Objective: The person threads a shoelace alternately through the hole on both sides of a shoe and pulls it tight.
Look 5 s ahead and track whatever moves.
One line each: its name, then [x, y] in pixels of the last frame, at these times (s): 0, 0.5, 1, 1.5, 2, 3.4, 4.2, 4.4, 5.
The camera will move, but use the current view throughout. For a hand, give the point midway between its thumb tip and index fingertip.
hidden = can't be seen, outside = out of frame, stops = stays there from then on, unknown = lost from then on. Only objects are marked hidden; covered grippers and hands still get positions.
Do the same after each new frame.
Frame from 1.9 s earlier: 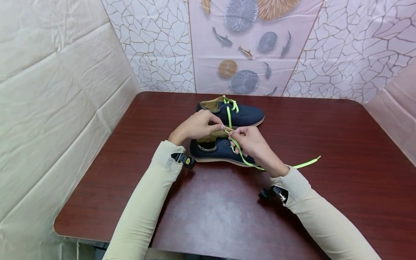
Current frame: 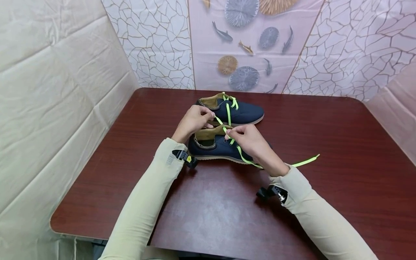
neon green shoelace: [231, 141] [232, 141] [231, 141] [232, 140] [232, 140] [236, 146] [249, 137] [249, 136] [244, 128]
left hand: [218, 116] [219, 125] [226, 120] [224, 114] [223, 110] [220, 125] [248, 146] [248, 144] [251, 127]
right hand: [231, 135] [231, 134] [231, 134] [232, 134] [232, 137] [255, 154] [265, 138] [267, 134] [264, 117]

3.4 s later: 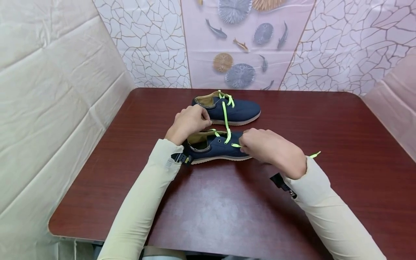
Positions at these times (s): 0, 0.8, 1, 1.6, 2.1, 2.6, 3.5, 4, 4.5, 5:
neon green shoelace: [232, 144] [245, 135] [245, 133] [239, 126] [231, 120] [230, 118] [228, 119] [228, 132] stops
left hand: [215, 124] [243, 144] [243, 142] [246, 125] [239, 103] [236, 93] [228, 104] [225, 133] stops
right hand: [251, 152] [260, 136] [262, 132] [258, 114] [243, 116] [235, 104] [226, 121] [228, 125] [228, 128] [226, 129]

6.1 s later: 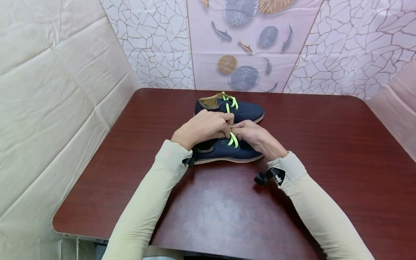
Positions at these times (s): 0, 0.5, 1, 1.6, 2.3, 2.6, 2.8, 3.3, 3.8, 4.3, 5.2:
neon green shoelace: [233, 139] [232, 136] [230, 132] [224, 131] [222, 129] [222, 127] [222, 126] [215, 131] [222, 116] [229, 113] [228, 122]
left hand: [233, 138] [229, 132] [229, 123] [221, 113] [213, 99] [211, 89] [212, 85] [227, 111] [226, 93] [225, 104] [226, 133]
right hand: [233, 134] [230, 131] [230, 131] [229, 130] [231, 128] [232, 128] [232, 125] [227, 122] [219, 115] [233, 92] [231, 115]

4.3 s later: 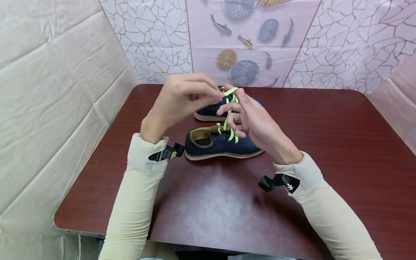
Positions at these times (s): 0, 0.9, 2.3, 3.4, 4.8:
neon green shoelace: [229, 108] [229, 118] [230, 136] stops
left hand: [225, 100] [226, 129] [223, 139] [224, 139] [231, 138]
right hand: [233, 87] [231, 111] [227, 131] stops

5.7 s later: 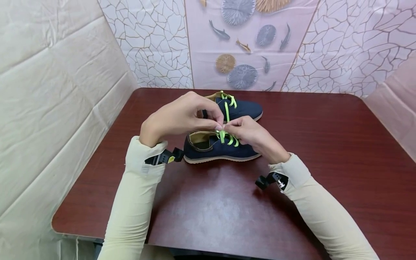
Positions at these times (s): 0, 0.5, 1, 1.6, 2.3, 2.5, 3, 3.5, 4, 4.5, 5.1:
navy blue shoe: [224, 149] [225, 149] [225, 150] [223, 149] [224, 149] [224, 150] [225, 137] [226, 134] [227, 134] stops
neon green shoelace: [224, 136] [222, 135] [217, 143] [217, 146] [228, 137] stops
left hand: [224, 130] [213, 113] [197, 115] [184, 141] [199, 150] [201, 151] [203, 132] [204, 128] [206, 126] [206, 105] [209, 110]
right hand: [228, 132] [226, 134] [238, 136] [241, 144] [250, 149] [251, 148] [252, 136] stops

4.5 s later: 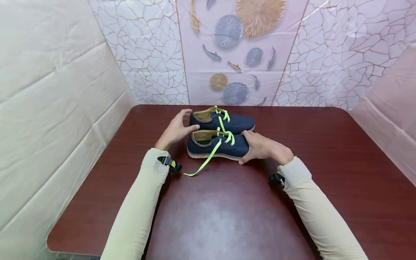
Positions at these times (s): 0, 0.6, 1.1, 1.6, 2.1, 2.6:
navy blue shoe: [222, 147] [224, 145] [228, 143] [229, 139] [231, 134] [230, 131]
navy blue shoe: [222, 121] [219, 121] [192, 126] [165, 129] [162, 137] [203, 151]
left hand: [200, 118] [204, 123] [178, 123] [147, 127] [142, 134] [179, 143]
right hand: [243, 147] [245, 146] [249, 144] [251, 140] [251, 136] [256, 135]

